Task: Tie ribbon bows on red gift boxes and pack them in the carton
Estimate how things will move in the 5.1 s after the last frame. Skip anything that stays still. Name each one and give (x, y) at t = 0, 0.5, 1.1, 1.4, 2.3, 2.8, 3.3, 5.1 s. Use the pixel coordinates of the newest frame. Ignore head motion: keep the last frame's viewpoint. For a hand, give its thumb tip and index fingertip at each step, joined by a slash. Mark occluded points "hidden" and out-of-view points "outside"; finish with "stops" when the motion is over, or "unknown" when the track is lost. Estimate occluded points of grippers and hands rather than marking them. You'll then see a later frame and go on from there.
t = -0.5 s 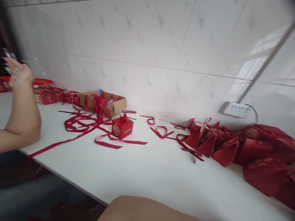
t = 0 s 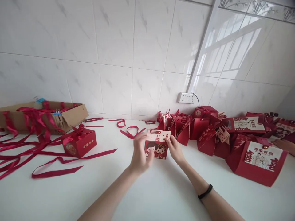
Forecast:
red gift box with cartoon couple and cream flap: (157, 145) (161, 156) (166, 162) (167, 163) (171, 163) (170, 164) (168, 158) (169, 155)
left hand: (151, 150)/(150, 138) (157, 144)/(155, 145) (160, 146)/(159, 153) (161, 146)/(159, 154) (163, 147)/(161, 155) (163, 147)/(162, 154) (162, 152)/(163, 149) (160, 149)/(159, 144)
right hand: (165, 137)/(164, 141) (168, 145)/(169, 135) (169, 146)/(167, 144) (167, 147)/(165, 145) (171, 142)/(173, 142) (171, 148)/(175, 150) (171, 151)/(170, 149) (187, 140)/(175, 145)

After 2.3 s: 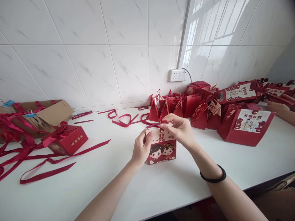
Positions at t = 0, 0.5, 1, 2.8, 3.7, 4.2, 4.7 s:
red gift box with cartoon couple and cream flap: (161, 146) (162, 146) (161, 141) (160, 138) (184, 142) (184, 159) (161, 159)
left hand: (152, 131)/(152, 139) (153, 131)/(154, 138) (153, 136)/(156, 133) (150, 134)/(150, 128) (171, 171)/(178, 150) (166, 161)/(171, 145) (155, 134)/(152, 138)
right hand: (159, 125)/(162, 125) (161, 131)/(165, 132) (162, 134)/(162, 132) (176, 120)/(166, 127) (180, 121)/(172, 124) (176, 134)/(165, 143) (157, 132)/(156, 139)

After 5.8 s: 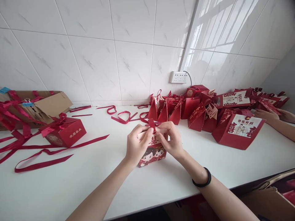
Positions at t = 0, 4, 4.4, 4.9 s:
small red gift box with gold emblem and ribbon bow: (67, 132) (67, 132) (119, 130) (123, 138)
left hand: (153, 129)/(152, 132) (54, 129)/(68, 126) (119, 123)/(122, 125) (133, 133)/(137, 126)
right hand: (158, 132)/(159, 129) (140, 137)/(140, 143) (146, 124)/(142, 123) (152, 123)/(148, 133)

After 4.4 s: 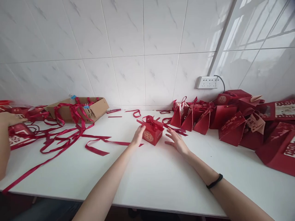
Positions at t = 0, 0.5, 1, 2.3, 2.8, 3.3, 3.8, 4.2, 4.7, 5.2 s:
small red gift box with gold emblem and ribbon bow: (153, 132) (164, 142) (161, 136) (164, 137) (164, 138) (164, 138) (164, 135) (164, 140) stops
left hand: (146, 125)/(148, 127) (159, 136)/(163, 130) (155, 128)/(156, 128) (166, 138)/(161, 127) (166, 138)/(160, 128) (165, 139)/(159, 122) (159, 130)/(155, 130) (159, 127)/(159, 128) (151, 123)/(151, 127) (136, 120)/(136, 122)
right hand: (171, 129)/(166, 127) (178, 128)/(173, 137) (171, 139)/(176, 145) (170, 158)/(171, 163) (174, 168)/(177, 172) (170, 136)/(174, 140) (172, 133)/(173, 137) (166, 141)/(178, 153) (169, 138)/(175, 153) (196, 125)/(202, 133)

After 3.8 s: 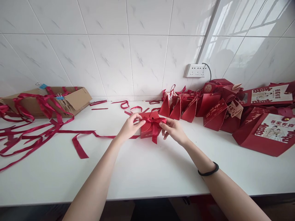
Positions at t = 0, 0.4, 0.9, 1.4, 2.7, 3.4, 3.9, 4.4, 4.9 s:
small red gift box with gold emblem and ribbon bow: (151, 125) (151, 130) (149, 129) (148, 129) (152, 137) (152, 138) stops
left hand: (146, 120)/(142, 121) (145, 117)/(146, 119) (137, 113)/(137, 118) (121, 111)/(121, 113) (141, 115)/(140, 125) (143, 124)/(133, 129) (143, 124)/(138, 130) (146, 128)/(142, 127) (143, 127)/(141, 132)
right hand: (159, 122)/(161, 127) (153, 132)/(165, 142) (155, 128)/(162, 143) (183, 113)/(188, 121) (163, 121)/(171, 129) (164, 128)/(169, 136) (167, 125)/(170, 132) (151, 122)/(150, 127) (152, 125)/(152, 121)

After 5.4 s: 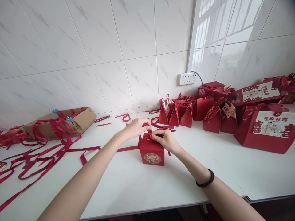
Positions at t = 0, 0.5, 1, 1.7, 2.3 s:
left hand: (151, 127)/(150, 130) (150, 139)/(152, 141) (151, 133)/(153, 140) (150, 134)/(154, 140) (149, 139)/(149, 143)
right hand: (151, 137)/(149, 140) (152, 134)/(152, 137) (154, 132)/(155, 135) (156, 137)/(156, 140) (159, 140)/(158, 143)

